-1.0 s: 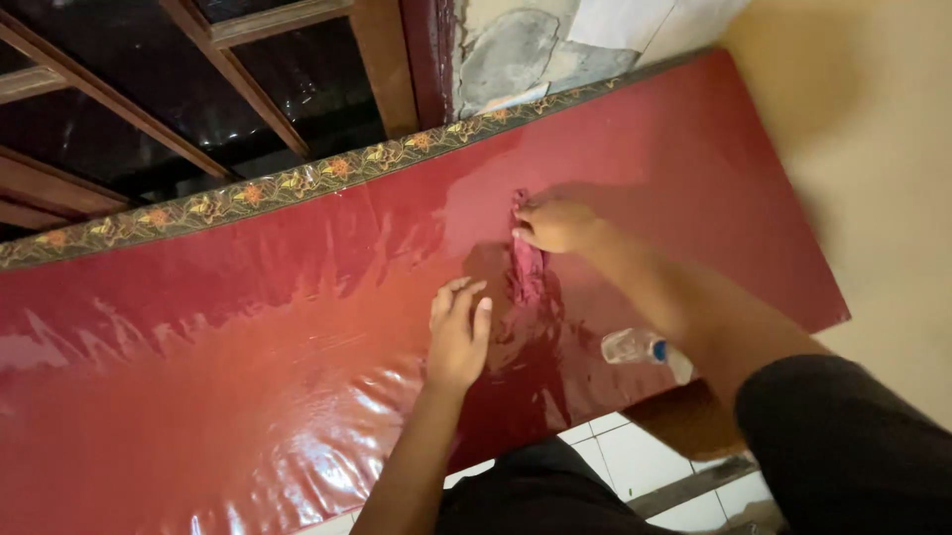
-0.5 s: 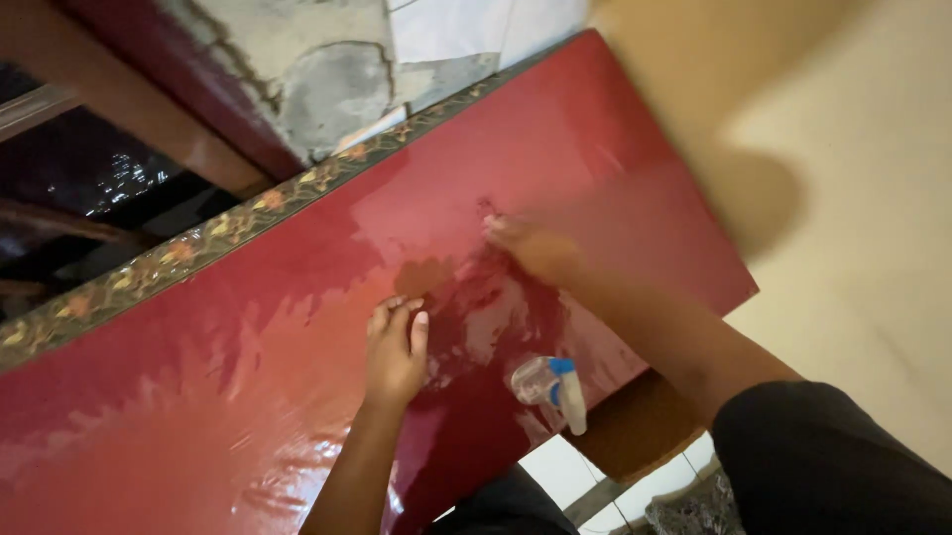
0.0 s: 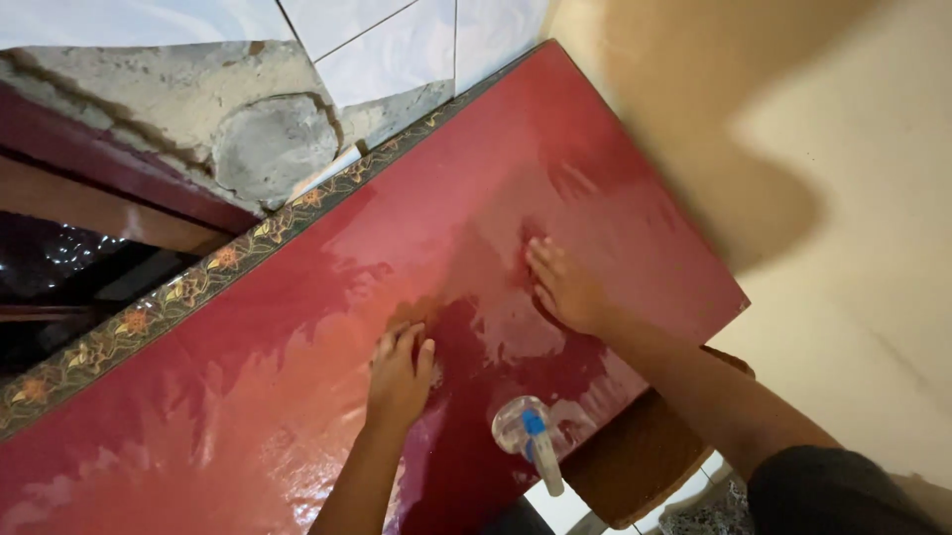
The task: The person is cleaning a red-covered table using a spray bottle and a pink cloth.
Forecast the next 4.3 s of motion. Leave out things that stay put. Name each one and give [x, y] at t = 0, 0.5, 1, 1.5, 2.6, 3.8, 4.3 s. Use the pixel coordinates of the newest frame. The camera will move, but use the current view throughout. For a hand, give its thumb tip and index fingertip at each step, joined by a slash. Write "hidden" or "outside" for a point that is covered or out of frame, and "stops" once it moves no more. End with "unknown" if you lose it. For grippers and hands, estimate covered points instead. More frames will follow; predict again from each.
pink cloth: [531, 256] [543, 137] [437, 80] [432, 249] outside outside outside
clear spray bottle with blue and white nozzle: [527, 434] [527, 434] [527, 434] [527, 434] [527, 434] [596, 408] outside
left hand: [426, 343]/[414, 324] [427, 329]/[397, 286] [419, 329]/[385, 285] [362, 398]/[323, 365] outside outside outside
right hand: [545, 282]/[540, 242] [554, 141]/[563, 103] [433, 119]/[424, 77] [439, 275]/[417, 238] outside [600, 441]/[604, 414] outside

